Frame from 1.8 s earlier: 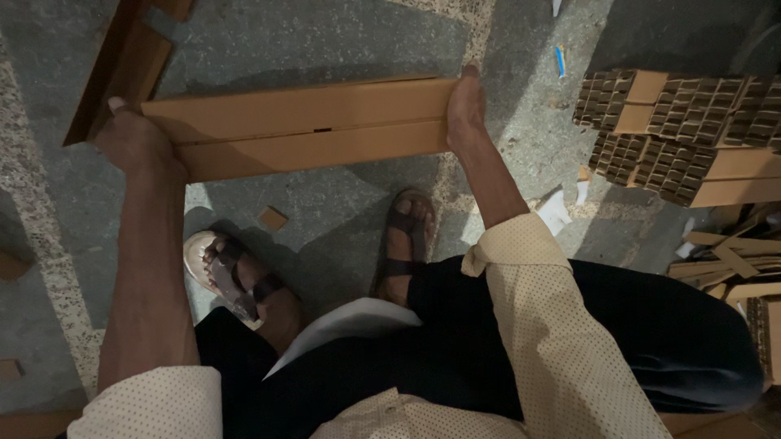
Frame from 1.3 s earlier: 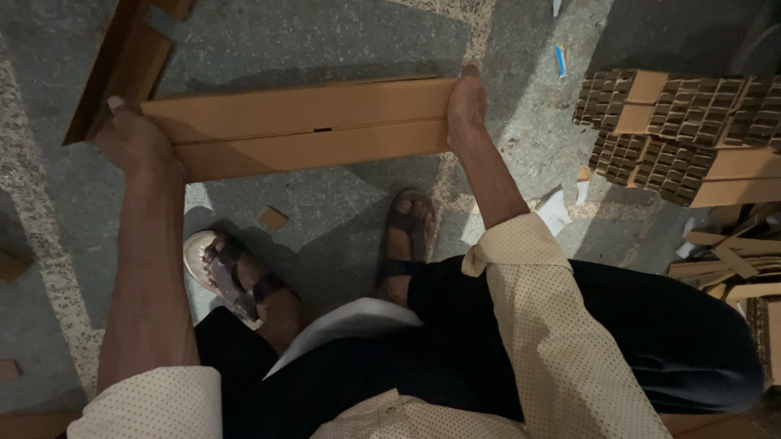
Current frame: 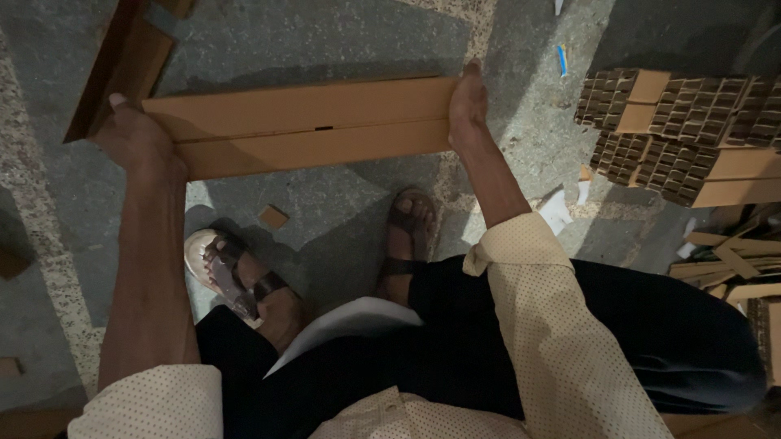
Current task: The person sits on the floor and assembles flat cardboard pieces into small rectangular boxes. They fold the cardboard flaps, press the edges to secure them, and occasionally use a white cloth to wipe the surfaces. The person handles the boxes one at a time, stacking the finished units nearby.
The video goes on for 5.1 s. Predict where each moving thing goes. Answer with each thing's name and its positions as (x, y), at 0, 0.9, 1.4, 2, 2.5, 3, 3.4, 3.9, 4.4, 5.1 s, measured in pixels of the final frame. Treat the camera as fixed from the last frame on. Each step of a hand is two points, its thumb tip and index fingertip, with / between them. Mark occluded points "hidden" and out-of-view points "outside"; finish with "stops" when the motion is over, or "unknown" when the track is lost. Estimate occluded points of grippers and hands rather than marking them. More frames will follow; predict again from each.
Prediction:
long cardboard block with covered edges: (305, 124) (306, 128) (314, 127) (307, 125) (318, 126) (327, 125) (328, 120) (312, 111) (289, 114) (289, 98)
left hand: (120, 103)/(111, 108) (123, 93)/(102, 94) (130, 91)/(100, 98) (124, 90)/(95, 100) (140, 102)/(133, 115) (158, 103)/(177, 97) (151, 97)/(161, 97) (142, 61)/(142, 67) (403, 73)/(372, 29) (283, 134)/(244, 46)
right hand: (477, 64)/(460, 81) (441, 48)/(480, 9) (373, 64)/(404, 11) (294, 68)/(308, 3) (222, 99)/(234, 17) (169, 96)/(154, 16) (162, 97)/(150, 21) (299, 61)/(307, 4) (395, 47)/(416, 6) (326, 83)/(337, 17)

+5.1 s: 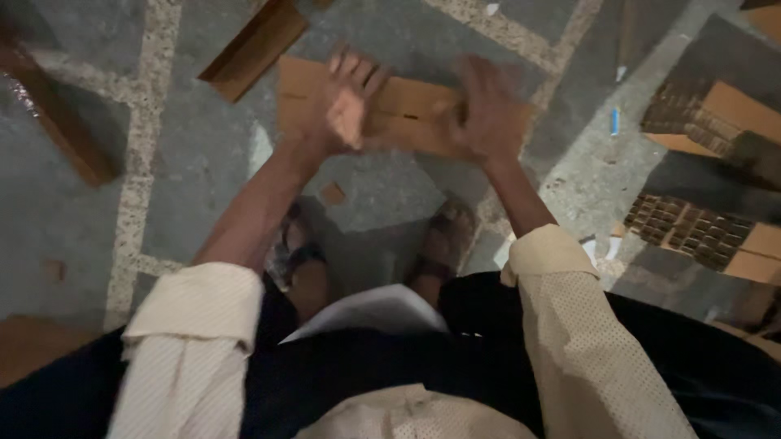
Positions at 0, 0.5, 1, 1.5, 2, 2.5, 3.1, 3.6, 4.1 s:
long cardboard block with covered edges: (405, 113) (404, 99) (395, 12) hidden hidden hidden hidden hidden hidden
left hand: (388, 142)/(386, 65) (369, 134)/(389, 58) (388, 44)/outside unknown
right hand: (439, 108)/(464, 61) (416, 146)/(423, 70) (435, 116)/(481, 19) (467, 65)/outside unknown

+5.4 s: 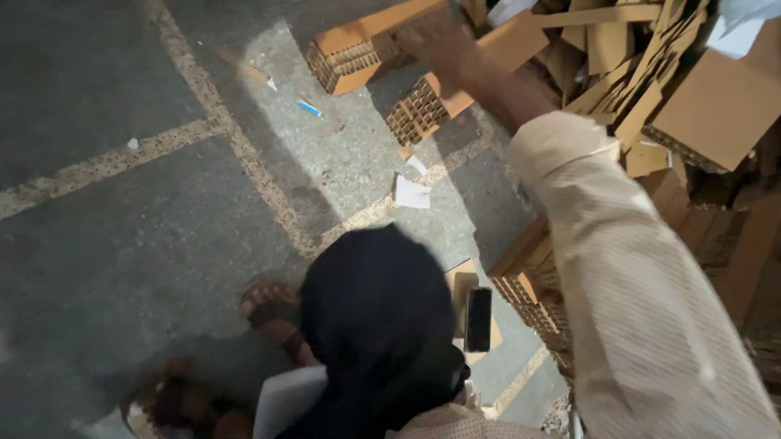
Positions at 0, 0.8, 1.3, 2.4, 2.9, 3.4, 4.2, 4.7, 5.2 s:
notched honeycomb cardboard block: hidden (160, 222) (186, 246) (37, 317) stops
left hand: (75, 413)/(65, 415) (3, 377)/(59, 334) outside outside unknown
right hand: (442, 95)/(403, 42) (271, 197)/(219, 151) (269, 226)/(232, 195) (41, 241)/outside outside outside outside outside outside

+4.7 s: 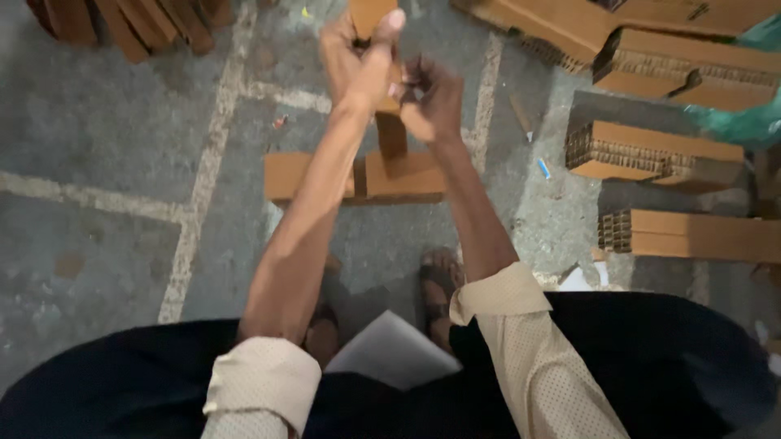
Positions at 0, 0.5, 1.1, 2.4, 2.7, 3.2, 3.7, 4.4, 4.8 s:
folded cardboard edge strip: (383, 73) (381, 77) (437, 78) (399, 71) (418, 64) (423, 55) (416, 66) (403, 68) (367, 85)
left hand: (394, 19)/(389, 37) (391, 24)/(388, 29) (395, 182)/(396, 165) (396, 144)/(387, 141) (407, 157)/(398, 152) (393, 157)/(389, 156) (396, 161)/(389, 154) (394, 167)/(390, 153) (364, 136)/(360, 99)
right hand: (391, 92)/(402, 81) (387, 100)/(395, 90) (457, 56)/(455, 42) (398, 128)/(401, 124) (416, 122)/(413, 115) (411, 125)/(410, 113) (396, 133)/(401, 129) (396, 145)/(401, 142) (388, 156)/(391, 141)

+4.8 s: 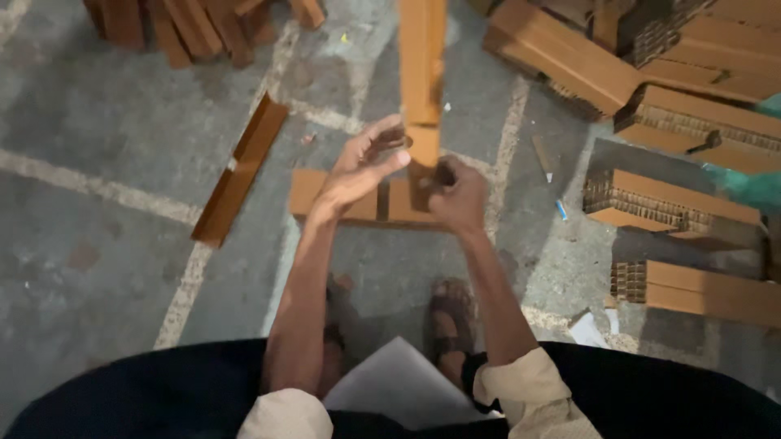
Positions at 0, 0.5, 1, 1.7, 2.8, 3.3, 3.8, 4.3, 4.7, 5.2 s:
notched honeycomb cardboard block: (381, 200) (381, 200) (381, 200) (381, 200) (385, 191) (386, 192) (390, 190) (398, 176) (407, 166) (407, 154)
folded cardboard edge strip: (422, 110) (371, 116) (351, 121) (343, 128) (386, 165) (386, 170) (393, 169) (403, 155) (406, 147) (404, 135)
left hand: (410, 157)/(410, 120) (389, 131)/(386, 127) (367, 122)/(367, 124) (338, 153)/(325, 114) (299, 150)/(301, 157) (302, 151)/(303, 142) (401, 201)/(379, 156) (406, 187)/(391, 144) (400, 190)/(390, 137) (252, 227)/(209, 212)
right hand: (428, 177)/(432, 163) (393, 199)/(400, 170) (400, 201)/(405, 187) (447, 179)/(455, 161) (476, 177)/(480, 161) (472, 169)/(476, 165) (470, 167)/(474, 167) (428, 155)/(434, 144) (432, 150)/(439, 147) (432, 139)/(436, 132)

